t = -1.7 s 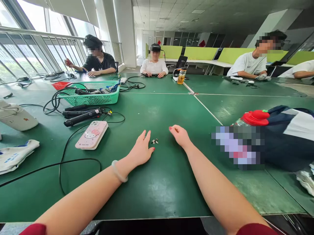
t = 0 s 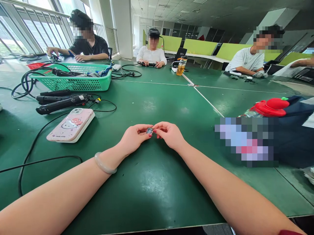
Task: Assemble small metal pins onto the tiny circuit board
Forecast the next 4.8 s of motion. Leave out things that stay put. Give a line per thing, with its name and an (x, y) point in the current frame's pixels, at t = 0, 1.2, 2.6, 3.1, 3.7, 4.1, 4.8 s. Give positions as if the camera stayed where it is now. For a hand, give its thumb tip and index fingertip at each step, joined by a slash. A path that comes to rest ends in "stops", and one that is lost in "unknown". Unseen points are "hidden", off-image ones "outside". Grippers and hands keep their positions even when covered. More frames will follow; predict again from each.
tiny blue circuit board: (150, 131) (149, 130) (144, 128) (144, 127) (146, 132) (143, 129) (144, 129)
left hand: (153, 135)/(153, 127) (150, 134)/(153, 127) (147, 130)/(146, 126) (146, 130)/(147, 127) (151, 135)/(146, 131) (148, 132)/(142, 128) (147, 132)/(143, 128)
right hand: (152, 130)/(153, 130) (152, 132)/(153, 133) (154, 132)/(155, 134) (154, 131)/(154, 134) (151, 131)/(149, 134) (151, 134)/(149, 135) (153, 134)/(152, 137)

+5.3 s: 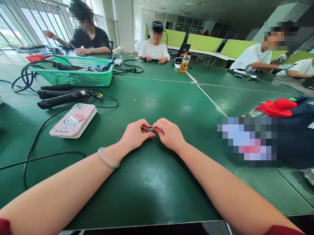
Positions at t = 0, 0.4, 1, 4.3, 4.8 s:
tiny blue circuit board: (150, 130) (146, 122) (147, 123) hidden hidden
left hand: (155, 135)/(149, 131) (149, 125)/(144, 122) (151, 127)/(145, 123) (144, 125)/(138, 124) (147, 129)/(140, 126)

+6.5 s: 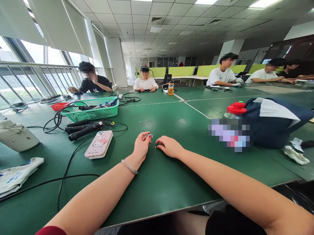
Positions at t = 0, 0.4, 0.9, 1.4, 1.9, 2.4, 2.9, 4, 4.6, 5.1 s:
tiny blue circuit board: (151, 136) (155, 138) (158, 140) (158, 142) (158, 141) (156, 140) (157, 141) (156, 139) (158, 142) (157, 140)
small silver metal pin: (156, 146) hidden hidden hidden (162, 136) (164, 142) (163, 144) (163, 144) hidden hidden
left hand: (153, 134)/(150, 133) (158, 139)/(157, 136) (160, 145)/(157, 141) (161, 145)/(157, 142) (161, 144)/(157, 141) (160, 143)/(156, 141) (159, 144)/(156, 141) (159, 141)/(156, 139) (163, 146)/(158, 142) (161, 142)/(157, 139)
right hand: (158, 146)/(157, 145) (161, 143)/(161, 145) (164, 137)/(159, 138) (163, 138)/(161, 136) (163, 136)/(161, 136) (165, 140)/(163, 142) (165, 151)/(165, 151) (165, 143)/(167, 145) (161, 141)/(162, 143) (163, 140)/(161, 140)

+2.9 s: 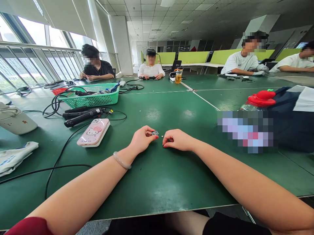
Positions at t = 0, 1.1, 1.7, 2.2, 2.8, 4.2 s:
left hand: (158, 137)/(154, 133) (158, 133)/(155, 131) (161, 139)/(157, 135) (159, 135)/(156, 131) (160, 135)/(161, 131) (143, 128)/(146, 127)
right hand: (164, 145)/(164, 145) (165, 136)/(166, 138) (160, 134)/(161, 136) (162, 133)/(160, 132) (155, 140)/(159, 139) (158, 139)/(158, 137)

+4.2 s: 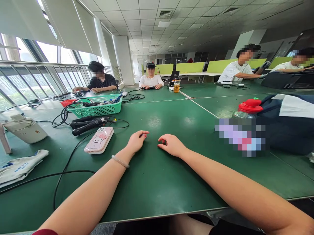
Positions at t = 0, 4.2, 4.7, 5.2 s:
left hand: (145, 135)/(148, 134) (152, 187)/(152, 160) stops
right hand: (159, 145)/(159, 143) (140, 227)/(144, 226) unknown

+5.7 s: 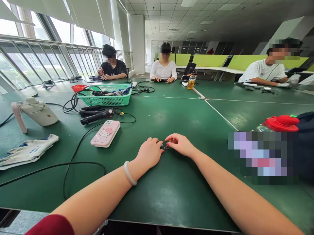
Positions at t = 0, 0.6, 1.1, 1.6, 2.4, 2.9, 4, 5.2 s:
left hand: (164, 149)/(163, 143) (164, 145)/(165, 144) (161, 137)/(164, 137) (167, 140)/(166, 139) (168, 146)/(166, 140) (164, 141)/(161, 137) (167, 149)/(165, 143) (165, 148)/(163, 143)
right hand: (167, 143)/(165, 141) (172, 141)/(167, 141) (168, 142)/(167, 141) (167, 139)/(168, 138) (165, 141)/(167, 137) (170, 148)/(169, 150) (166, 145)/(165, 147) (169, 142)/(168, 145)

